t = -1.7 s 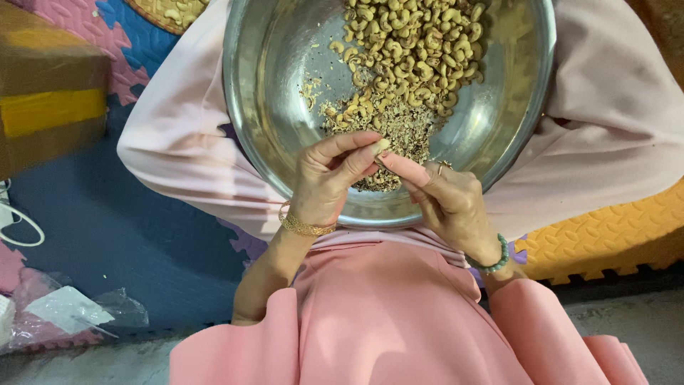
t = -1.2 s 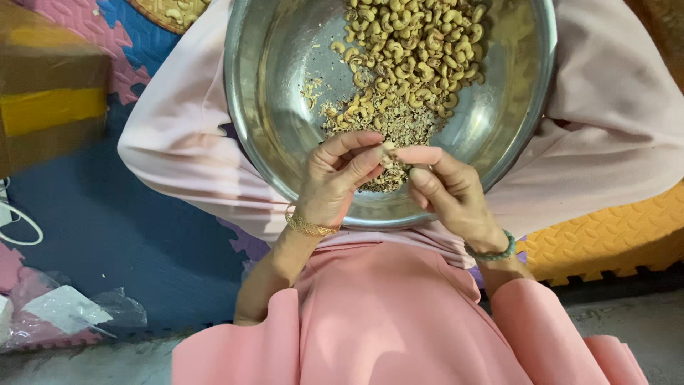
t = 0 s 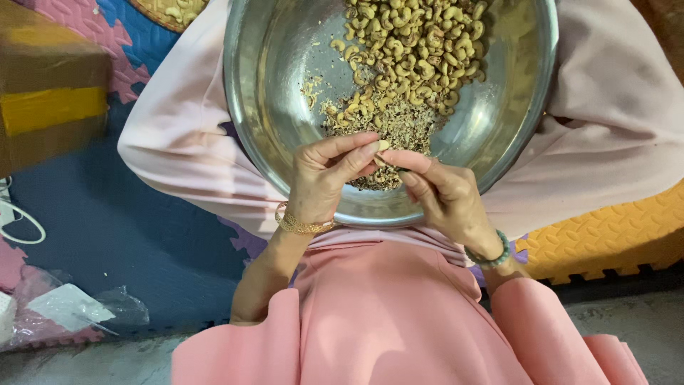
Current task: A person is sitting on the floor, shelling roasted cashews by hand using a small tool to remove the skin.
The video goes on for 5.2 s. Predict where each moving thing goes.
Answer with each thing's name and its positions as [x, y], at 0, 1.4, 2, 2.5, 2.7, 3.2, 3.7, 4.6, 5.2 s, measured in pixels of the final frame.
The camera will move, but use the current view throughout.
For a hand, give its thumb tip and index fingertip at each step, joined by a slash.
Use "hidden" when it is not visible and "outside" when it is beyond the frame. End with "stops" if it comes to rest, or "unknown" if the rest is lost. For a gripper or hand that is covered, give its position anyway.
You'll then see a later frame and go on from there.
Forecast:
small black-handled peeling knife: [402, 172] [401, 174] [399, 171] [406, 165] [412, 166] [398, 174] [397, 175] [410, 157] [401, 168]
left hand: [373, 150]/[373, 132] [375, 147]/[375, 127] [373, 147]/[373, 129] [376, 153]/[378, 130] [369, 154]/[375, 131] [367, 150]/[372, 130] [371, 154]/[375, 136] [366, 146]/[369, 128] [365, 143]/[368, 118]
right hand: [408, 174]/[388, 153] [404, 175]/[389, 153] [404, 174]/[386, 151] [412, 168]/[393, 148] [420, 170]/[399, 148] [405, 178]/[387, 154] [402, 177]/[384, 155] [414, 160]/[401, 131] [401, 173]/[385, 147]

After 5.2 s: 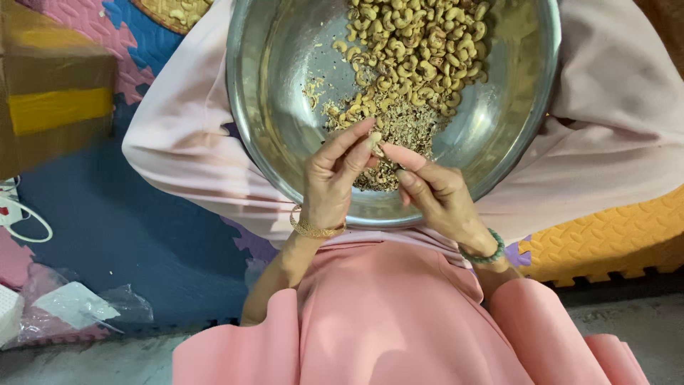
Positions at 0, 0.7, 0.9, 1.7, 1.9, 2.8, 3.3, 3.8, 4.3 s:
small black-handled peeling knife: [402, 169] [403, 184] [407, 185] [399, 180] [400, 181] [398, 173] [398, 173] [409, 160] [402, 164]
cashew nut: [375, 143] [371, 161] [366, 155] [377, 159] [378, 159] [376, 162] [375, 162] [382, 156] [380, 148]
left hand: [366, 144]/[369, 119] [363, 157]/[372, 140] [358, 151]/[369, 137] [369, 153]/[380, 142] [369, 154]/[381, 144] [368, 151]/[378, 141] [369, 152]/[379, 142] [374, 153]/[384, 136] [370, 147]/[379, 126]
right hand: [402, 174]/[386, 148] [406, 190]/[386, 165] [408, 189]/[389, 165] [408, 183]/[389, 164] [408, 184]/[389, 169] [402, 178]/[385, 154] [402, 178]/[384, 153] [417, 164]/[399, 138] [407, 168]/[389, 149]

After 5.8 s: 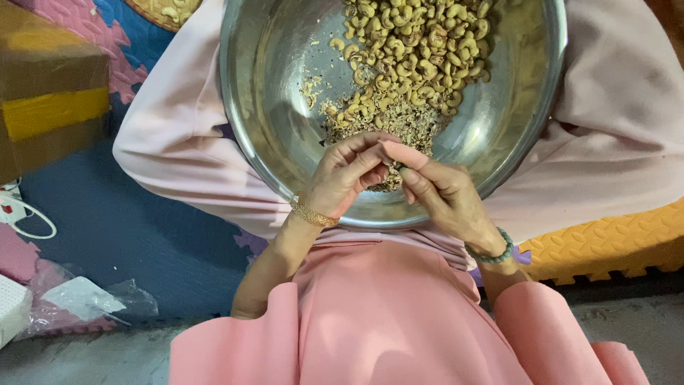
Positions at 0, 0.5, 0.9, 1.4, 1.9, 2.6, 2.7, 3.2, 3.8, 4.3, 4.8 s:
small black-handled peeling knife: [402, 168] [427, 172] [440, 154] [420, 160] [414, 175] [410, 182] [411, 169] [454, 168] [452, 152] [438, 151] [444, 153]
cashew nut: [386, 159] [393, 166] [401, 153] [397, 143] [393, 163] [384, 158] [388, 158] hidden hidden hidden hidden
left hand: [381, 148]/[392, 138] [382, 156]/[394, 148] [396, 166]/[401, 143] [389, 162]/[391, 139] [387, 173]/[391, 149] [379, 172]/[380, 147] [386, 173]/[386, 148] outside/[188, 21] [354, 69]/[352, 68] [396, 142]/[411, 130] [400, 158]/[407, 132]
right hand: [406, 173]/[388, 144] [391, 174]/[395, 152] [410, 143]/[404, 141] [421, 164]/[410, 129] [416, 182]/[402, 149] [417, 166]/[394, 148] [413, 165]/[396, 140] [450, 147]/[440, 123] [429, 148]/[425, 146] [405, 143]/[409, 116] [415, 146]/[409, 128]

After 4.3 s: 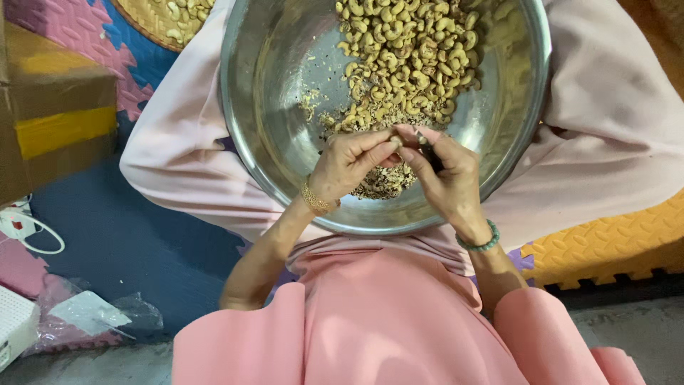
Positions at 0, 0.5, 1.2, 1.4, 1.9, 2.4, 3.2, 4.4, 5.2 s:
small black-handled peeling knife: [432, 156] [437, 157] [410, 167] [415, 166] [408, 175] [405, 171] [393, 169] [399, 175] [412, 180]
cashew nut: [395, 142] [396, 150] [383, 155] [385, 155] [386, 153] [384, 150] [378, 142] [377, 152] [368, 150]
left hand: [391, 148]/[406, 136] [395, 164]/[401, 138] [373, 161]/[382, 140] [372, 160]/[383, 140] [372, 155]/[379, 140] [372, 157]/[375, 141] [372, 153]/[377, 131] [367, 159]/[370, 136] [357, 152]/[365, 131]
right hand: [399, 149]/[402, 123] [409, 152]/[403, 135] [415, 173]/[400, 150] [421, 172]/[408, 142] [410, 182]/[401, 149] [408, 177]/[398, 147] [397, 170]/[384, 147] [400, 182]/[389, 155] [417, 168]/[401, 137]

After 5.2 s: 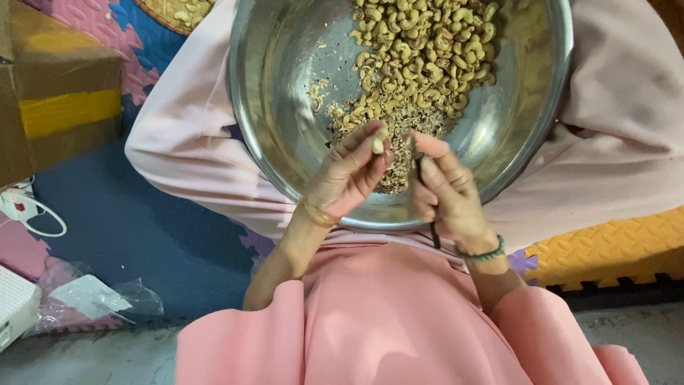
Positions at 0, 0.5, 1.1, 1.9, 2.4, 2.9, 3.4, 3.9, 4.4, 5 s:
small black-handled peeling knife: [422, 176] [449, 174] [446, 163] [416, 172] [428, 166] [433, 159] [437, 154] [439, 152] [422, 151] [417, 152]
cashew nut: hidden hidden hidden [394, 126] [389, 135] [367, 114] hidden hidden hidden hidden
cashew nut: hidden hidden hidden [355, 69] [355, 69] [355, 69] [365, 86] [373, 101] [382, 116] [397, 130]
right hand: [428, 164]/[414, 132] [431, 161]/[425, 147] [438, 154]/[432, 128] [422, 179]/[405, 152] [434, 170]/[421, 141] [438, 163]/[424, 138] [443, 159]/[430, 136] [443, 156]/[432, 132] [424, 157]/[413, 126] [419, 159]/[411, 122]

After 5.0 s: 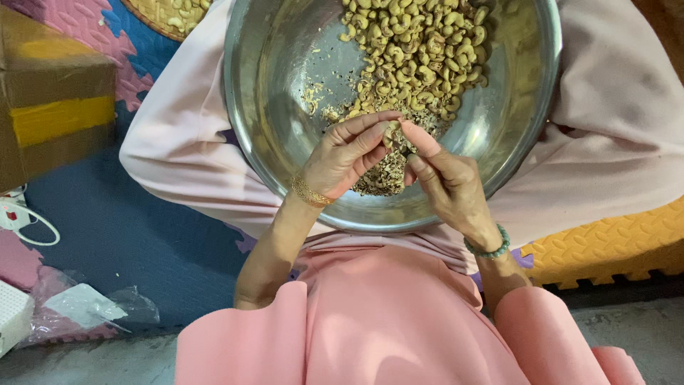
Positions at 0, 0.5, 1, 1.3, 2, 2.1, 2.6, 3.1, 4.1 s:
small black-handled peeling knife: [410, 153] [413, 156] [412, 158] [416, 151] [418, 160] [415, 160] [412, 160] [415, 169] [414, 162]
cashew nut: [390, 132] [392, 139] [395, 140] [392, 136] [390, 139] [390, 138] [393, 142] stops
left hand: [378, 131]/[391, 111] [386, 132]/[398, 115] [387, 137]/[398, 120] [385, 137]/[398, 119] [382, 136]/[396, 119] [383, 137]/[396, 120] [387, 139]/[397, 126] [391, 144]/[399, 123] [388, 152]/[396, 129]
right hand: [412, 160]/[404, 124] [411, 160]/[403, 128] [414, 153]/[402, 132] [424, 157]/[413, 126] [422, 166]/[411, 130] [419, 168]/[408, 133] [416, 167]/[410, 135] [426, 166]/[404, 146] [416, 166]/[407, 134]

